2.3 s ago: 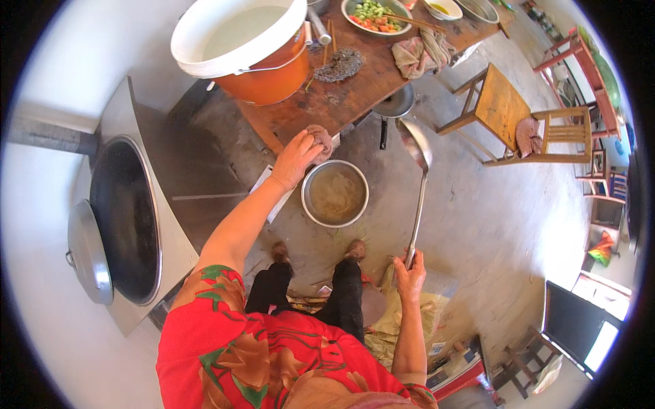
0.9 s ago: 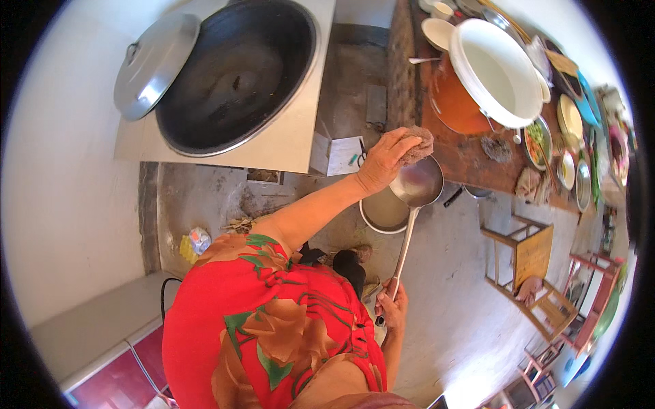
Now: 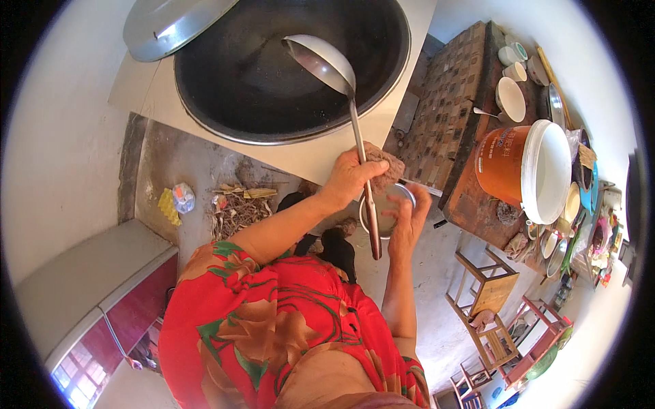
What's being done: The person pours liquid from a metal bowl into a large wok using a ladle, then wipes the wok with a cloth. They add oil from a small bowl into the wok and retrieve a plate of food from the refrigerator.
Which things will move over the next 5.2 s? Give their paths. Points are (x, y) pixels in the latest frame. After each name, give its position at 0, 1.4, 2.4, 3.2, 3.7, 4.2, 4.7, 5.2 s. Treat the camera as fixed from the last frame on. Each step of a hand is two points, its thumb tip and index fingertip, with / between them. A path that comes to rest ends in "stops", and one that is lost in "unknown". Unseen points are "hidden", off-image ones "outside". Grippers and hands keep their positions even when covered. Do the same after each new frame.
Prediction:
long-handled metal ladle: (353, 107) (185, 72) (187, 80) stops
small pinkish-brown cloth: (384, 167) (363, 85) (371, 58) (369, 7) (269, 78) outside (247, 45) (296, 69)
left hand: (385, 167)/(388, 164) (181, 94)/(177, 95) (181, 98)/(177, 98) (181, 102)/(177, 101) stops
right hand: (400, 199)/(406, 184) (357, 104)/(359, 97) (366, 53)/(363, 47) (371, 5)/outside (271, 66)/(264, 60) outside (240, 36)/(239, 27) (295, 51)/(290, 45)

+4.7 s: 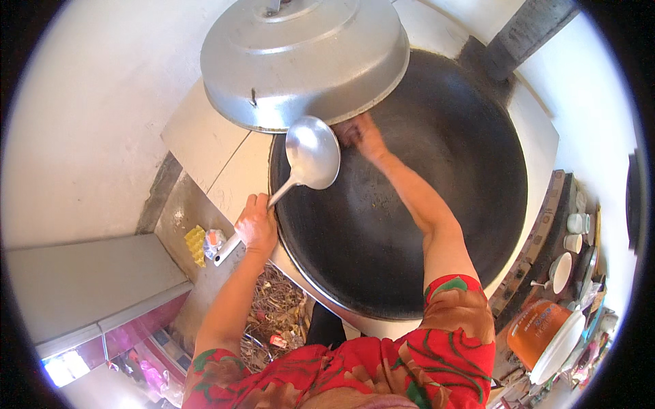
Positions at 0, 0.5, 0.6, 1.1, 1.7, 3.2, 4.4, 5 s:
long-handled metal ladle: (288, 185) (283, 182) (284, 181) (283, 180) (291, 176) (382, 285) (424, 321) (437, 335)
small pinkish-brown cloth: (346, 132) (396, 193) (428, 168) (416, 153) (366, 232) (474, 389) (488, 354) (488, 354)
larger tan rag: hidden hidden hidden hidden hidden (519, 403) (513, 374) (481, 405)
left hand: (271, 207)/(268, 203) (268, 206)/(265, 202) (268, 205)/(265, 201) (268, 202)/(265, 200) (273, 200)/(269, 195) (364, 301)/(361, 296) (412, 329)/(418, 327) (421, 338)/(423, 338)
right hand: (352, 133)/(354, 120) (413, 190)/(409, 178) (443, 169)/(440, 157) (422, 172)/(416, 156) (374, 255)/(363, 235) (480, 388)/(485, 376) (507, 372)/(513, 380) (479, 405)/(480, 399)

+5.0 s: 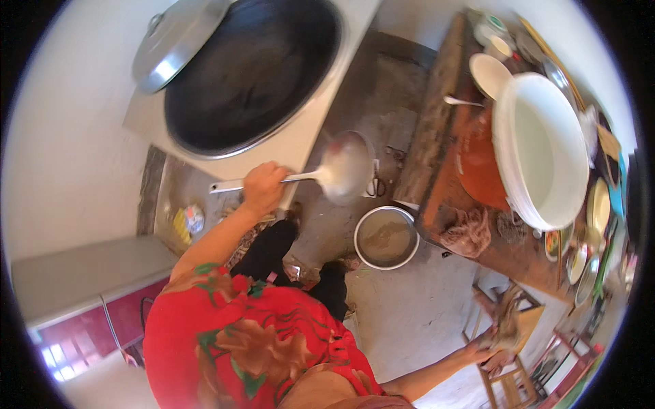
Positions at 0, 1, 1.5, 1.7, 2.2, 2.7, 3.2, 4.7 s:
long-handled metal ladle: (312, 176) (170, 119) (174, 120) (176, 120) (175, 124) (175, 125) (176, 123) (175, 132)
larger tan rag: (504, 325) (293, 132) (212, 115) (229, 99) (333, 53) (266, 146) (242, 121) (239, 82)
left hand: (287, 179)/(286, 176) (168, 134)/(165, 134) (171, 134)/(168, 132) (173, 134)/(170, 133) (171, 137)/(168, 135) stops
right hand: (501, 326)/(500, 317) (268, 145)/(279, 137) (189, 129)/(201, 127) (198, 113)/(211, 114) (323, 60)/(320, 50) (268, 139)/(268, 125) (238, 129)/(240, 117) (239, 59)/(225, 57)

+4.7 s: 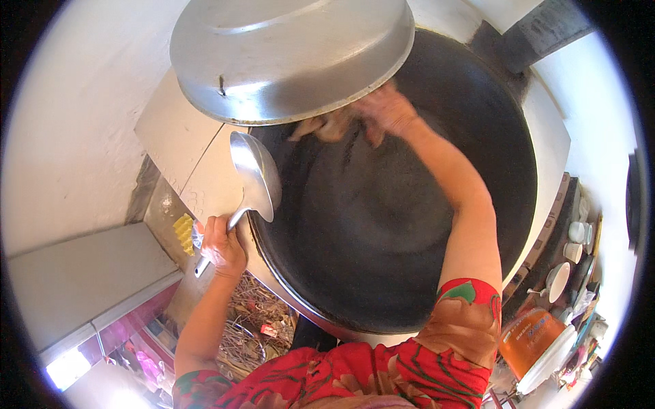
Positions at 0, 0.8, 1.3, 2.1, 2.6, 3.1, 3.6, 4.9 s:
long-handled metal ladle: (242, 211) (245, 197) (246, 174) (447, 369) (464, 406) (463, 396) (492, 373) (512, 351)
larger tan rag: (336, 125) (475, 234) (320, 249) (483, 368) (489, 356) stops
left hand: (232, 226)/(231, 222) (236, 214)/(232, 213) (234, 197)/(228, 193) (422, 368)/(425, 367) (451, 400)/(448, 395) (436, 397)/(448, 389) (462, 359)/(490, 338) (455, 356)/(481, 332)
right hand: (370, 115)/(350, 99) (482, 269)/(482, 255) (313, 296)/(313, 283) (489, 390)/(495, 382) (406, 382)/(421, 366) (421, 386)/(425, 386) (452, 375)/(451, 377) (490, 365)/(492, 362)

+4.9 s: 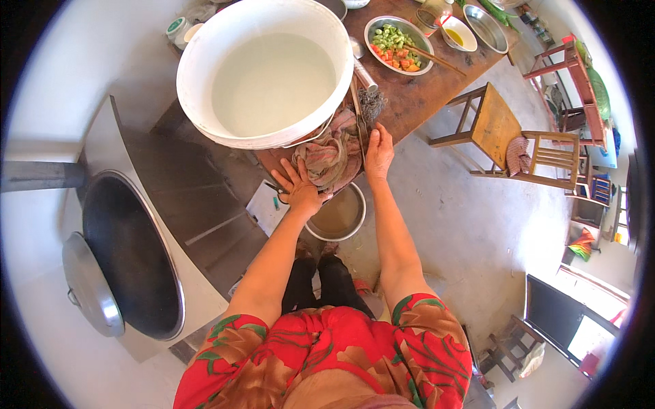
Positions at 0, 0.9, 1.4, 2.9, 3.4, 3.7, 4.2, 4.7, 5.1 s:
small white oil bowl: (457, 35) (457, 35) (462, 32) (327, 258) (170, 313) (128, 298) (110, 286) (97, 279) (92, 275)
left hand: (331, 198)/(298, 161) (323, 208)/(293, 173) (316, 214)/(283, 177) (337, 243)/(323, 197) (194, 303)/(181, 278) (141, 309)/(131, 296) (115, 296)/(106, 298) (105, 290)/(90, 292) (105, 288)/(86, 286)
right hand: (376, 131)/(379, 124) (490, 77)/(485, 80) (461, 54)/(458, 49) (390, 199)/(371, 184) (248, 266)/(244, 233) (276, 244)/(272, 227) (347, 228)/(342, 217) (355, 235)/(349, 224) (360, 235)/(354, 225)

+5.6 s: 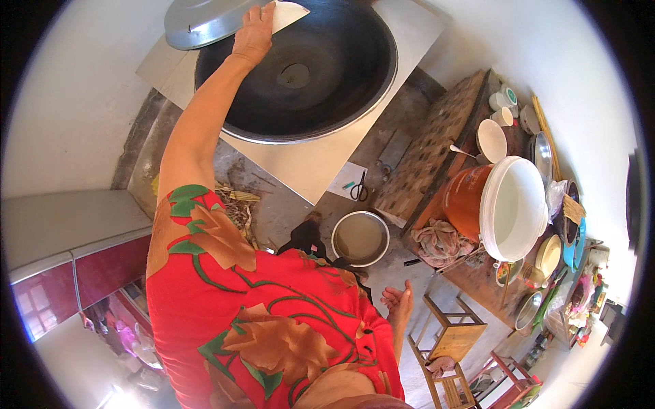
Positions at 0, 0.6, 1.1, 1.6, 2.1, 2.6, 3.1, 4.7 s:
small white oil bowl: (286, 15) (286, 20) (289, 17) (290, 21) (287, 20) (287, 22) (287, 22) (279, 27)
left hand: (263, 32)/(273, 3) (260, 36)/(276, 4) (261, 35)/(278, 2) (262, 34)/(281, 6) (260, 33)/(276, 5) (260, 36)/(276, 7) (261, 36)/(275, 9) (259, 36)/(262, 12)

